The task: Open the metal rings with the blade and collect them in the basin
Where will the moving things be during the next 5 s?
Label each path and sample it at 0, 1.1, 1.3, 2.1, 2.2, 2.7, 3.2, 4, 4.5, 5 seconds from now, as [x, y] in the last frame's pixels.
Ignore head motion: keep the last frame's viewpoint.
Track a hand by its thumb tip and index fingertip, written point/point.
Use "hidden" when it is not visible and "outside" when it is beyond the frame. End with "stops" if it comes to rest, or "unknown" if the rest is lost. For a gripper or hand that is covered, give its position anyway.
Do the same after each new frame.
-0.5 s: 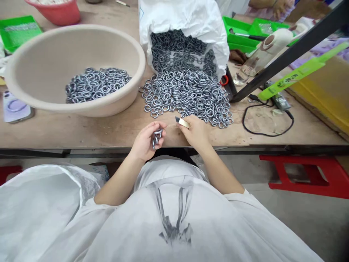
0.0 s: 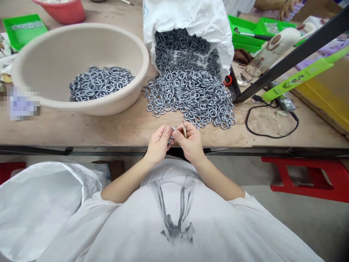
small blade with pale handle: [184, 131] [200, 126] [210, 124] [221, 129] [221, 128] [215, 127] [211, 127] [210, 128] [205, 129] [197, 130]
right hand: [173, 130]/[176, 132] [194, 121]/[192, 131] [204, 119]/[203, 129] [217, 122]/[213, 132] [215, 123]/[212, 132] [211, 123]/[209, 131] [205, 125]/[204, 131] [205, 126]/[207, 131] [198, 128]/[201, 132] [191, 129]/[193, 130]

